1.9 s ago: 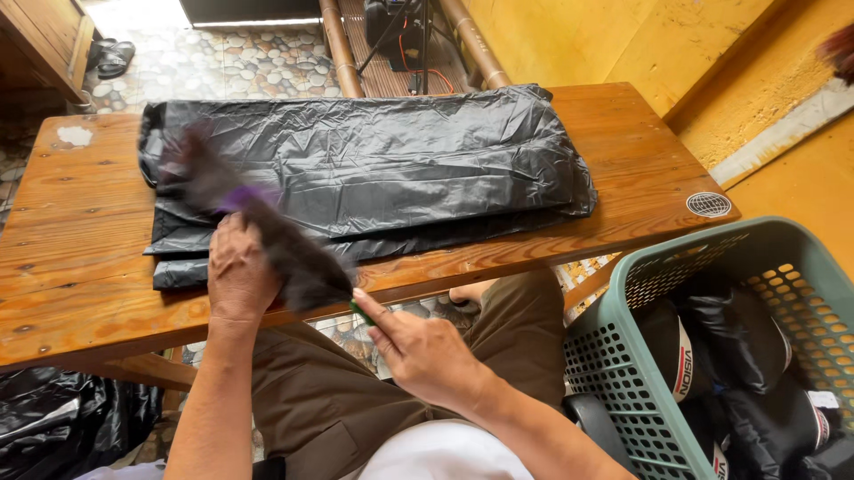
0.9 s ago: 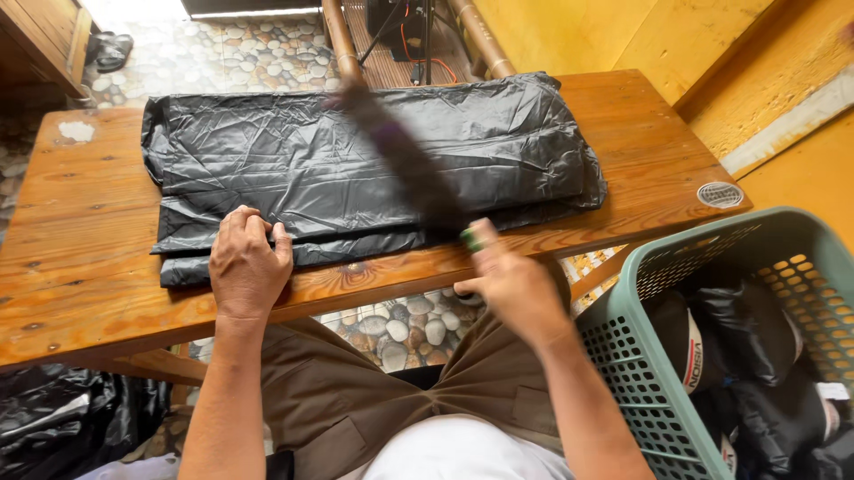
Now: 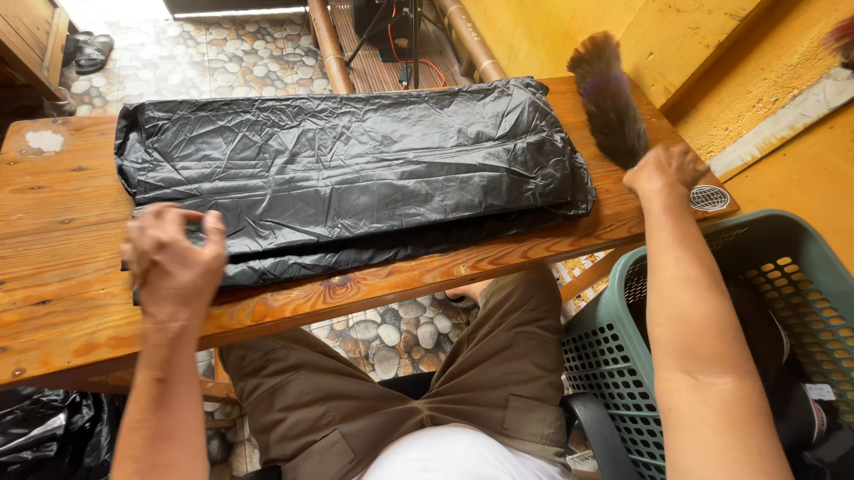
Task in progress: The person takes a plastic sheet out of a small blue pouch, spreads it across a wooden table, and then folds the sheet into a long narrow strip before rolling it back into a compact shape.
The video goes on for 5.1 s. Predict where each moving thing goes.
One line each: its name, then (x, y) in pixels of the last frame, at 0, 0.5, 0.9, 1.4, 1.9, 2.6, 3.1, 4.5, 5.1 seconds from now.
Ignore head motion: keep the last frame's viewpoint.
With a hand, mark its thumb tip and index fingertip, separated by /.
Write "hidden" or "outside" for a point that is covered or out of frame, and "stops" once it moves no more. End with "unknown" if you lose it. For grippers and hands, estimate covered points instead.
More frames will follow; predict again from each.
black plastic sheet: (358, 179) (357, 184) (364, 179) (361, 180) (360, 189) (348, 64) (375, 137) (370, 157) (370, 157)
feather duster with green handle: (619, 128) (601, 89) (601, 89) (601, 89) (601, 89) (601, 89) (601, 89) (435, 120) (529, 131)
left hand: (215, 218)/(193, 227) (163, 163)/(125, 207) (175, 165)/(156, 188) (154, 165)/(153, 167) (159, 206)/(155, 204) (131, 96)/(114, 70) (164, 162)/(175, 154) (201, 205)/(185, 179) (205, 211)/(182, 182)
right hand: (632, 180)/(662, 165) (532, 118)/(554, 132) (533, 124)/(534, 125) (531, 131)/(535, 130) (532, 151)/(528, 144) (546, 60)/(554, 44) (563, 121)/(551, 117) (474, 199)/(468, 158) (542, 207)/(544, 183)

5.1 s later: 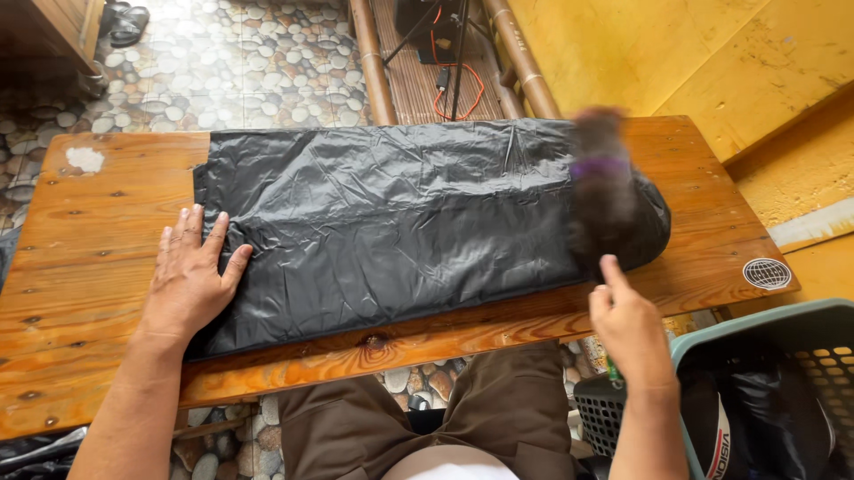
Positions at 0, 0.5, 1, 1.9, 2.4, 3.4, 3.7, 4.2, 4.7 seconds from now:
black plastic sheet: (420, 229) (420, 229) (420, 229) (420, 229) (420, 229) (420, 229) (420, 229) (435, 233) (438, 228)
feather duster with green handle: (603, 213) (343, 299) (411, 268) (359, 310) (673, 216) (715, 180) (705, 180) (701, 171) (701, 171)
left hand: (248, 251)/(225, 216) (238, 246)/(201, 203) (237, 248)/(210, 210) (224, 255)/(210, 214) (236, 253)/(209, 218) (241, 253)/(213, 217) (233, 251)/(199, 212) (244, 209)/(191, 229) (262, 212)/(209, 200)
right hand: (604, 290)/(606, 256) (421, 376)/(398, 331) (450, 355)/(440, 313) (437, 385)/(415, 344) (627, 291)/(634, 276) (739, 229)/(753, 232) (729, 237)/(743, 238) (646, 168)/(640, 185) (607, 189)/(602, 184)

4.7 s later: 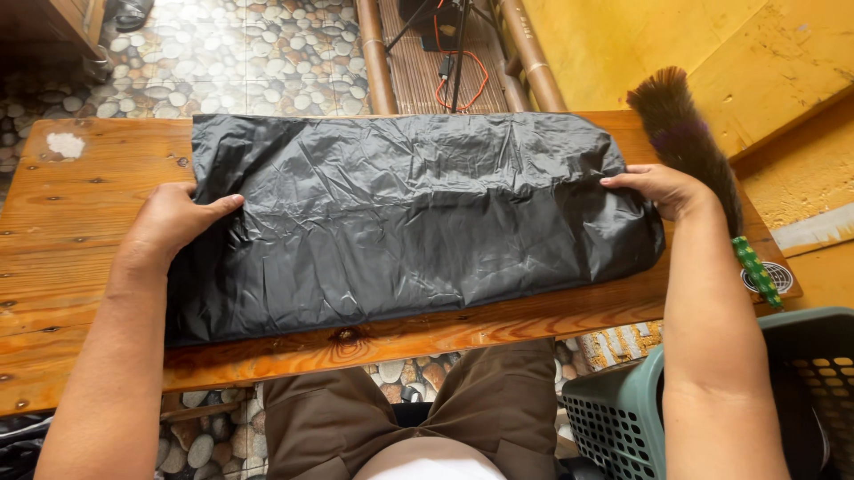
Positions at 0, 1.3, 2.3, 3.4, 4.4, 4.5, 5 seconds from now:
black plastic sheet: (414, 221) (395, 243) (403, 217) (378, 217) (350, 228) (350, 232) (373, 205)
left hand: (242, 200)/(191, 187) (206, 226)/(219, 226) (190, 231)/(216, 235) (310, 286)/(308, 241) (89, 274)/(210, 268) (34, 280)/(205, 265) (223, 237)/(209, 238)
right hand: (601, 184)/(598, 179) (606, 195)/(603, 186) (613, 195)/(601, 187) (476, 311)/(438, 263) (508, 243)/(492, 232) (499, 229)/(495, 234) (485, 188)/(498, 195)

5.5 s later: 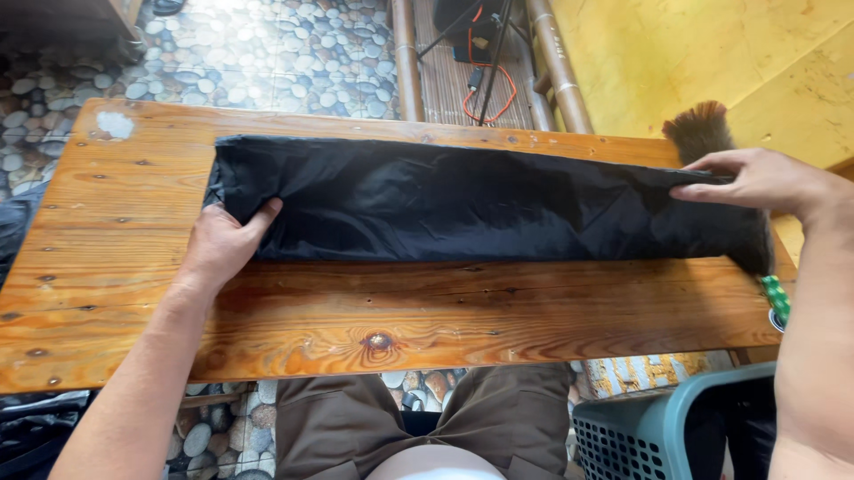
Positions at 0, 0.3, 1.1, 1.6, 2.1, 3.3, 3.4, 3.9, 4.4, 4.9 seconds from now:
black plastic sheet: (480, 203) (471, 208) (453, 203) (458, 201) (451, 199) (445, 202) (443, 206) (442, 203) (431, 205) (425, 204)
left hand: (279, 205)/(243, 239) (279, 205)/(230, 241) (279, 189)/(240, 214) (276, 187)/(247, 197) (425, 184)/(403, 142) (335, 177)/(307, 148) (327, 179)/(302, 149) (323, 178)/(301, 149) (517, 176)/(490, 151) (517, 163)/(491, 154)
right hand: (676, 193)/(684, 179) (698, 213)/(689, 199) (629, 189)/(648, 185) (523, 188)/(530, 154) (518, 186)/(525, 160) (594, 170)/(601, 163) (597, 172)/(600, 165) (601, 174)/(599, 164) stops

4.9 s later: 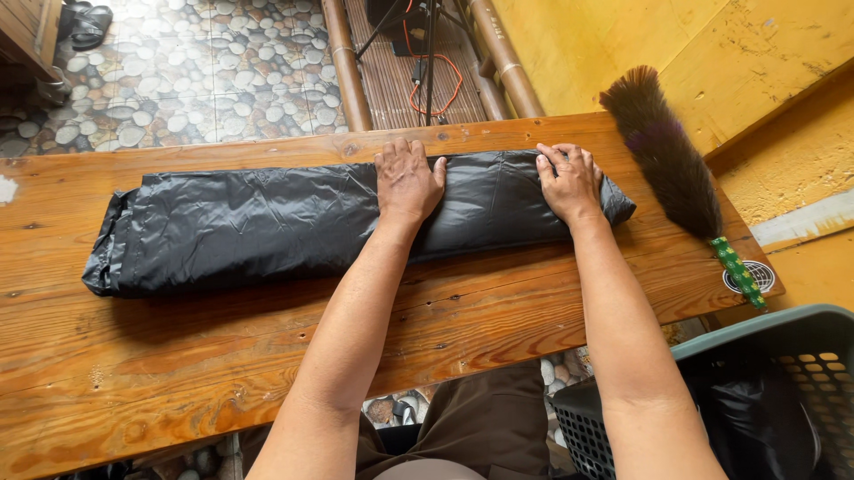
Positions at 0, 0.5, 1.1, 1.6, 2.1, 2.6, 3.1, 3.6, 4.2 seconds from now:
black plastic sheet: (360, 217) (360, 218) (354, 220) (351, 221) (359, 222) (361, 220) (365, 220) (371, 214) (387, 219)
left hand: (446, 163)/(420, 156) (445, 164)/(421, 156) (442, 162)/(418, 148) (437, 170)/(409, 156) (284, 217)/(262, 183) (247, 230)/(222, 193) (231, 222)/(205, 194) (215, 228)/(188, 198) (178, 218)/(177, 192)
right hand: (541, 160)/(538, 150) (480, 167)/(489, 141) (503, 178)/(520, 150) (503, 180)/(518, 154) (505, 182)/(519, 153) (528, 172)/(520, 151) (530, 177)/(538, 150) (543, 170)/(539, 150) (194, 238)/(195, 202)

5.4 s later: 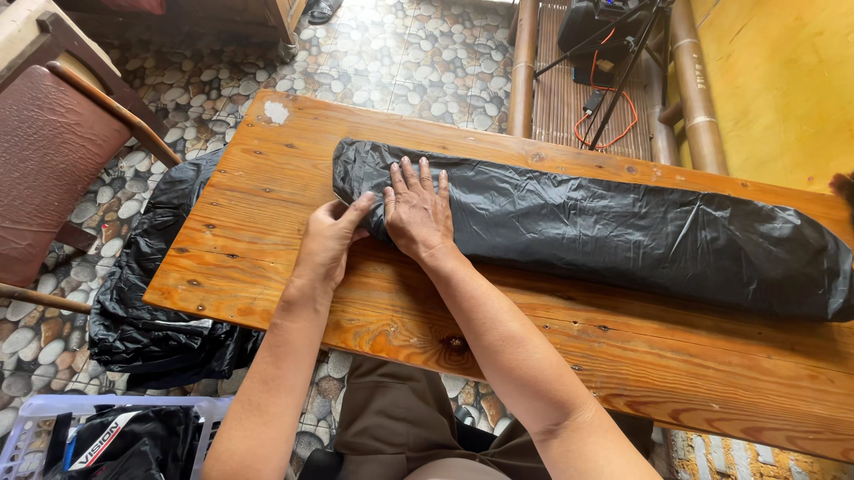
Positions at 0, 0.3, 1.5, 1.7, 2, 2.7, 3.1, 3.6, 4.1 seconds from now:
black plastic sheet: (584, 227) (586, 227) (608, 234) stops
left hand: (376, 193)/(365, 196) (390, 202)/(366, 178) (405, 233)/(422, 187) (409, 233)/(428, 195) (416, 231)/(432, 205) (436, 185)/(438, 156) (454, 199)/(450, 170) (446, 212)/(445, 178) (432, 202)/(423, 149)
right hand: (386, 190)/(393, 167) (388, 189)/(395, 164) (441, 136)/(428, 147) (428, 131)/(441, 137) (444, 150)/(454, 130) (443, 165)/(443, 152) (454, 164)/(455, 140) (419, 160)/(443, 143) (434, 155)/(440, 139)

